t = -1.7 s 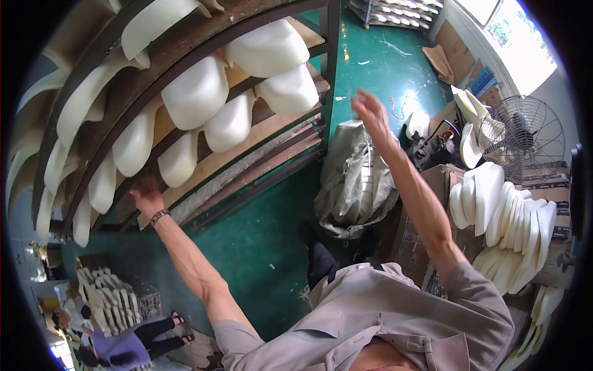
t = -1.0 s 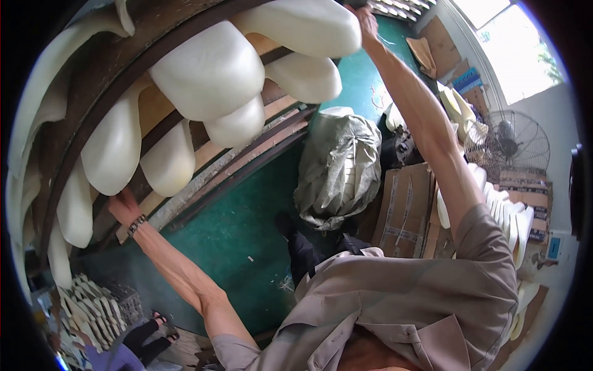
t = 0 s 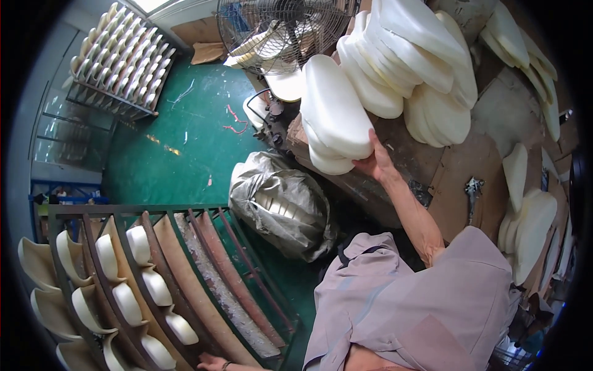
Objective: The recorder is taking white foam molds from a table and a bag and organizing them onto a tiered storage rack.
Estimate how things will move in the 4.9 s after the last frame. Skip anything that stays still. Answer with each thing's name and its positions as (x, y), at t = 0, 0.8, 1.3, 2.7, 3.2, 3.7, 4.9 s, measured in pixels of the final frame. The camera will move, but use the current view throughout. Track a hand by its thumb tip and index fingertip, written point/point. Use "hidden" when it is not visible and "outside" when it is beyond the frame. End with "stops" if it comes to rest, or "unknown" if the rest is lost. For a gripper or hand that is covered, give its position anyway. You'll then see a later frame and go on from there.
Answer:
white foam mold: (335, 104) (333, 114) (316, 131) (236, 358) (212, 359) (216, 369) (216, 369)
white foam mold: (323, 143) (328, 150) (316, 167) (305, 334) (311, 347) (316, 356) (322, 369)
white foam mold: (327, 162) (322, 168) (322, 181) (350, 345) (363, 357) hidden outside
left hand: (197, 364)/(197, 356) (324, 168)/(316, 168) (317, 177)/(316, 170) (346, 347)/(337, 348) (357, 359)/(350, 359) outside/(355, 367) outside/(356, 370)
right hand: (374, 131)/(359, 139) (323, 68)/(327, 61) (310, 111)/(305, 112) (253, 332)/(250, 325) (214, 354)/(209, 345) (264, 347)/(249, 337) outside/(257, 356)

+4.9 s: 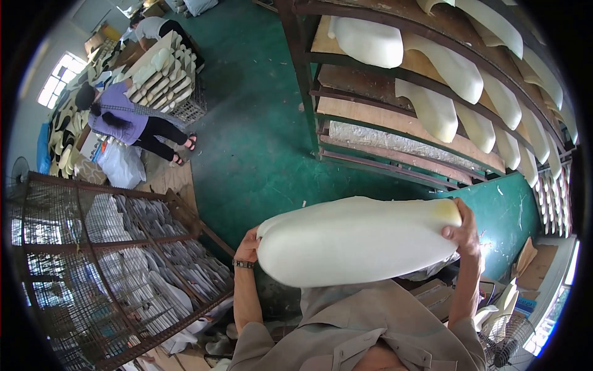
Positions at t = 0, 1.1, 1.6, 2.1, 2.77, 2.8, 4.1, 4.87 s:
white foam mold: (357, 241) (376, 162) (372, 115) (366, 100) (367, 86) stops
white foam mold: (269, 225) (303, 218) (311, 214) (312, 217) (329, 218) (331, 221) (350, 125) hidden
left hand: (262, 239)/(271, 226) (254, 231)/(253, 218) (260, 234)/(260, 223) (268, 239)/(268, 226) (256, 211)/(264, 199) (257, 206)/(266, 195) (335, 144)/(336, 135) (354, 182)/(356, 191)
right hand: (444, 230)/(447, 212) (435, 203)/(424, 197) (395, 148)/(385, 143) (379, 118)/(377, 110) (388, 194)/(377, 191) (398, 212)/(379, 213) (375, 149)/(372, 149) (421, 356)/(417, 357)

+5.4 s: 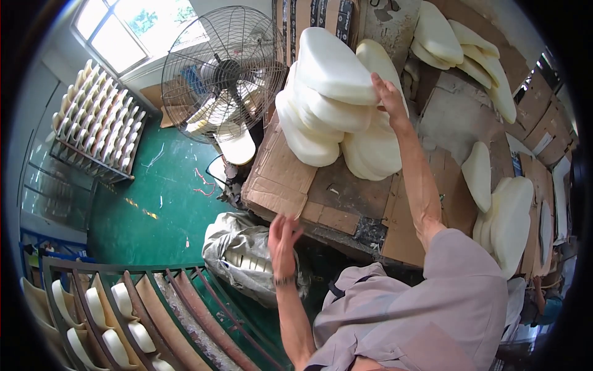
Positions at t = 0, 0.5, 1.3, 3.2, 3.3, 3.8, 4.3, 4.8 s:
white foam mold: (335, 67) (342, 68) (345, 79) (291, 180) (286, 181) (271, 231) (213, 355) (223, 357)
white foam mold: (334, 107) (337, 116) (308, 114) (306, 268) (306, 270) (307, 274) (308, 289) (305, 297)
white foam mold: hidden hidden (272, 81) (255, 310) (255, 312) (274, 310) (289, 314) (288, 312)
left hand: (287, 226)/(282, 216) (310, 117)/(324, 117) (303, 158)/(314, 125) (265, 318)/(257, 308) (266, 319)/(258, 310) (282, 316)/(279, 309) (297, 316)/(294, 309) (296, 316)/(292, 307)
right hand: (373, 75)/(374, 84) (341, 41)/(342, 52) (380, 83)/(366, 69) (291, 115)/(297, 84) (290, 114)/(300, 85) (265, 188)/(263, 172) (221, 324)/(217, 314) (234, 329)/(231, 322)

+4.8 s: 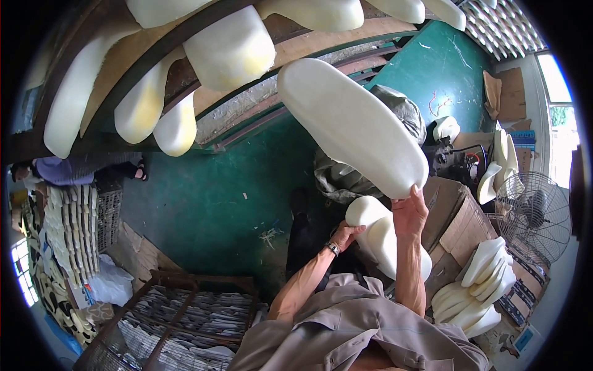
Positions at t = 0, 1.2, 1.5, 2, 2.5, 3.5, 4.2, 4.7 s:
white foam mold: (352, 128) (254, 79) stops
white foam mold: (387, 246) (401, 249) (413, 256) (469, 209) (371, 84) (327, 54) (323, 55) (317, 59)
white foam mold: (364, 213) (367, 205) (375, 202) (320, 172) (286, 176) (314, 152) (454, 141) (423, 76)
left hand: (364, 227)/(367, 218) (368, 218)/(368, 208) (371, 209)/(371, 197) (286, 181)/(278, 165) (258, 189)/(247, 176) (295, 165)/(283, 147) (318, 71)/(325, 69) (310, 78)/(306, 66)
right hand: (418, 187)/(413, 173) (377, 215)/(373, 188) (408, 252)/(409, 220) (497, 203)/(503, 191) (425, 112)/(417, 112) (331, 72)/(315, 69) (470, 151)/(469, 147) (455, 123)/(446, 115)

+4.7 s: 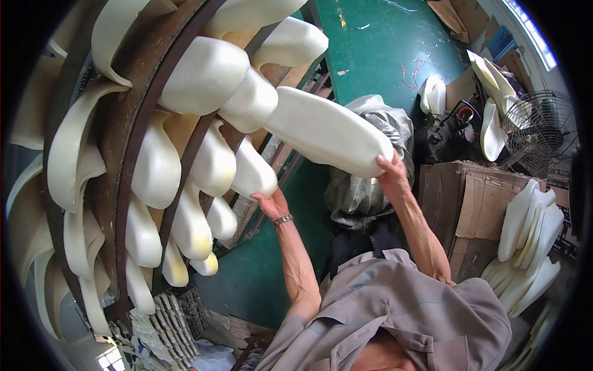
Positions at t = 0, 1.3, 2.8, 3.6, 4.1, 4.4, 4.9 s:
white foam mold: (326, 132) hidden hidden hidden hidden (281, 115) (281, 115)
white foam mold: hidden hidden hidden (516, 268) (511, 242) (522, 232) (427, 117)
white foam mold: hidden (546, 238) (515, 243) (515, 242) (523, 251) (493, 229) (359, 223)
left hand: (253, 197)/(252, 178) (310, 196)/(324, 198) (482, 234)/(487, 210) (500, 241)/(519, 208) (509, 266)/(539, 237) (484, 253)/(516, 214) (359, 236)/(338, 204)
right hand: (378, 157)/(377, 141) (425, 186)/(427, 178) (516, 284)/(515, 288) (523, 258)/(528, 259) (530, 256)/(529, 249) (519, 232)/(515, 224) (474, 141)/(466, 133)

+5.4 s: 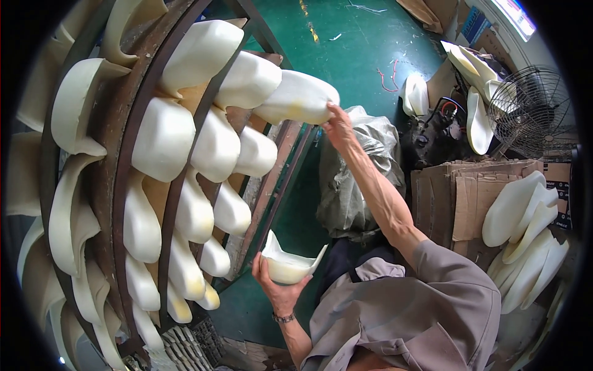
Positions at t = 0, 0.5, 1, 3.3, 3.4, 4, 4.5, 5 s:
white foam mold: (296, 98) (283, 97) stops
white foam mold: (289, 264) (296, 249) (331, 274) hidden hidden hidden hidden (231, 279)
white foam mold: (532, 225) (532, 225) (532, 225) (532, 225) (532, 232) (520, 235) (527, 243) (506, 275)
white foam mold: (528, 204) (528, 204) (528, 204) (528, 204) (528, 204) (528, 204) (514, 188) (441, 195)
left hand: (310, 274)/(264, 259) (266, 277)/(234, 280) (288, 323)/(286, 306) (500, 217)/(495, 208) (503, 219)/(496, 205) (468, 227)/(469, 212) (551, 220)/(548, 197) (461, 198)/(446, 168)
right hand: (327, 103)/(321, 101) (329, 197)/(318, 179) (329, 236)/(331, 231) (492, 243)/(510, 235) (487, 246)/(509, 236) (529, 234)/(547, 220) (529, 239)/(549, 224) (518, 292)/(532, 280)

